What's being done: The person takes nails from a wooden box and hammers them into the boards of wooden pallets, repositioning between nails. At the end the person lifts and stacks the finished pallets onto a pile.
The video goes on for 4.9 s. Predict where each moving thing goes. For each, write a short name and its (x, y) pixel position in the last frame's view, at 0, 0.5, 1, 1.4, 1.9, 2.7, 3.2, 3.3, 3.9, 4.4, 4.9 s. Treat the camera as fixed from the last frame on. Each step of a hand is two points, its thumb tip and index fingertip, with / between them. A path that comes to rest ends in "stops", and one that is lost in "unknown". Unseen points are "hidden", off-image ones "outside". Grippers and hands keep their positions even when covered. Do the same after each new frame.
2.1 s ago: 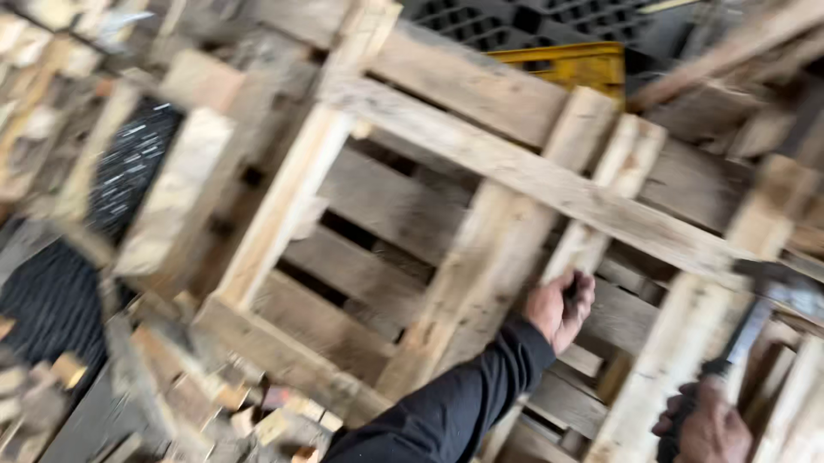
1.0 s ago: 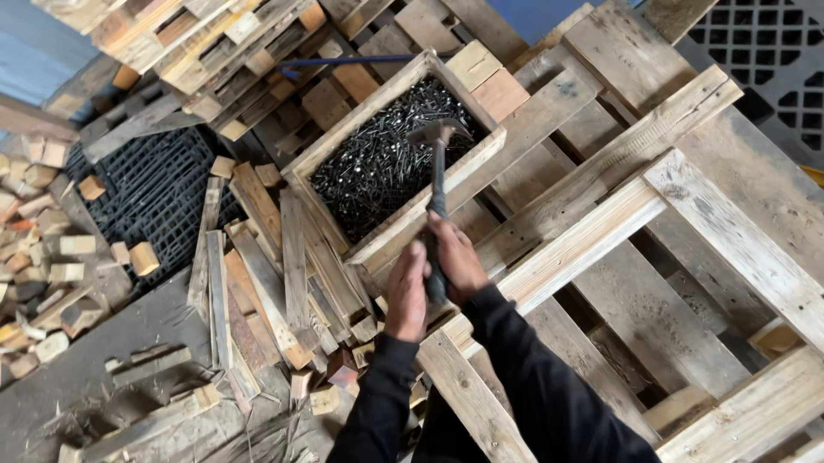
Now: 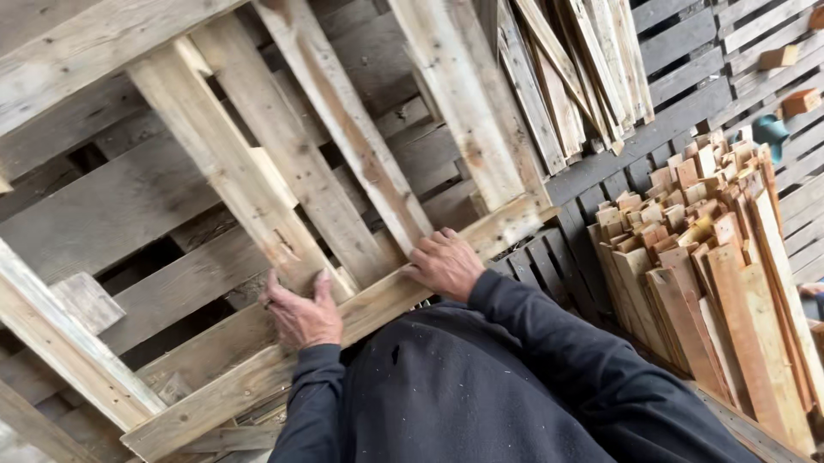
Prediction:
orange-toned wooden plank: hidden hidden hidden hidden hidden hidden hidden hidden hidden (294, 155) (229, 161)
golden plank with dark square patch: hidden hidden hidden hidden hidden hidden hidden hidden hidden (272, 125) (252, 114)
weathered tan knotty plank: hidden hidden hidden (604, 26) (604, 26) (613, 57) (574, 55) (570, 59) outside (281, 168) (236, 196)
tan plank with dark end: hidden hidden hidden hidden hidden hidden hidden hidden hidden (276, 149) (239, 168)
left hand: (324, 271)/(276, 268) (314, 284)/(262, 280) (319, 275)/(277, 256) (480, 232)/(476, 213) (544, 237)/(528, 224) (616, 102)/(587, 124) (588, 145)/(572, 159) (579, 170)/(565, 177) (582, 142)/(560, 140) (432, 184)/(387, 191) (281, 118)/(251, 103)
right hand: (404, 268)/(421, 256) (427, 257)/(445, 258) (408, 233)/(424, 242) (418, 243)/(419, 242) (550, 216)/(547, 219) (607, 93)/(614, 89) (578, 143)/(576, 135) (572, 139)/(569, 136) (576, 114)/(561, 116) (361, 151)/(318, 82) (352, 106)/(346, 69)

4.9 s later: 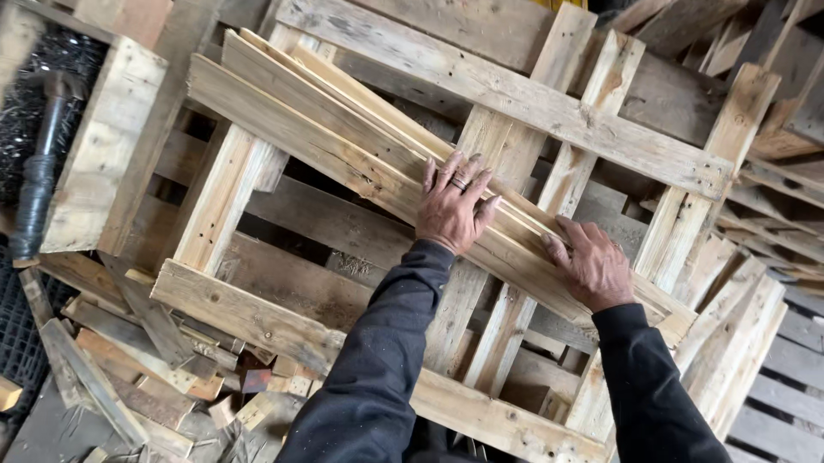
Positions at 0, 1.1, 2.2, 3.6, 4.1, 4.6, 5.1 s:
orange-toned wooden plank: (444, 186) (448, 191) (364, 239) (422, 317) stops
golden plank with dark square patch: (483, 177) (481, 191) (475, 178) (458, 187) (467, 210) (428, 153) (452, 156)
weathered tan knotty plank: (418, 206) (416, 214) (412, 187) (407, 192) (422, 240) stops
tan plank with dark end: (435, 193) (433, 203) (439, 167) (402, 184) hidden hidden hidden
left hand: (498, 199)/(490, 172) (494, 201)/(492, 177) (388, 299)/(395, 261) (458, 262)/(455, 205) (446, 253)/(453, 209) (448, 213)/(462, 157) (484, 209)/(494, 176)
right hand: (546, 241)/(564, 216) (528, 248)/(540, 229) (508, 384)/(516, 381) (576, 323)/(611, 300) (654, 355)/(665, 355) (659, 264)/(655, 262) (658, 260)/(649, 258)

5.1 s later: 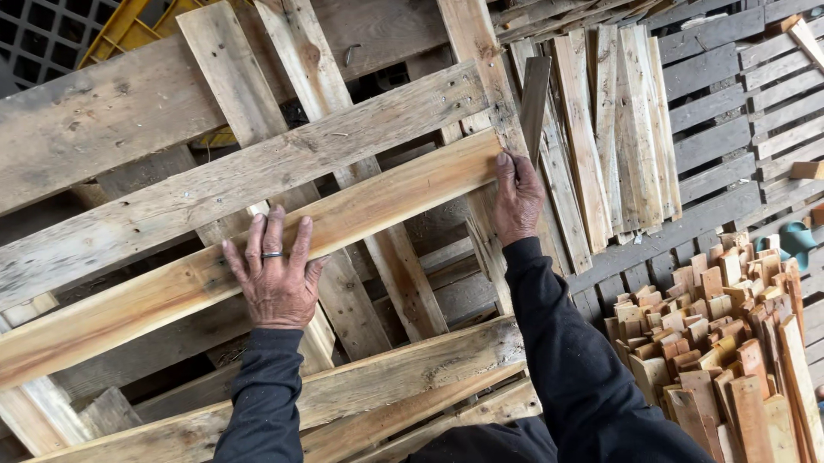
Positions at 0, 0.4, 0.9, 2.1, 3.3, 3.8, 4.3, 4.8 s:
weathered tan knotty plank: (283, 405) (283, 405) (283, 405) (280, 406) (270, 305) (276, 313) (278, 303) (278, 303)
tan plank with dark end: hidden hidden hidden hidden (271, 402) (271, 402) (274, 390) (303, 348)
left hand: (330, 257)/(311, 221) (330, 252)/(309, 219) (332, 253)/(307, 217) (315, 416)/(293, 349) (313, 322)/(290, 283) (379, 344)/(354, 307) (411, 379)/(394, 323) (435, 318)/(413, 264)
right hand: (504, 157)/(499, 154) (504, 154)/(497, 153) (506, 151)/(499, 153) (533, 306)/(538, 290) (523, 204)/(520, 192) (519, 206)/(515, 193) (551, 237)/(540, 236) (527, 252)/(529, 235)

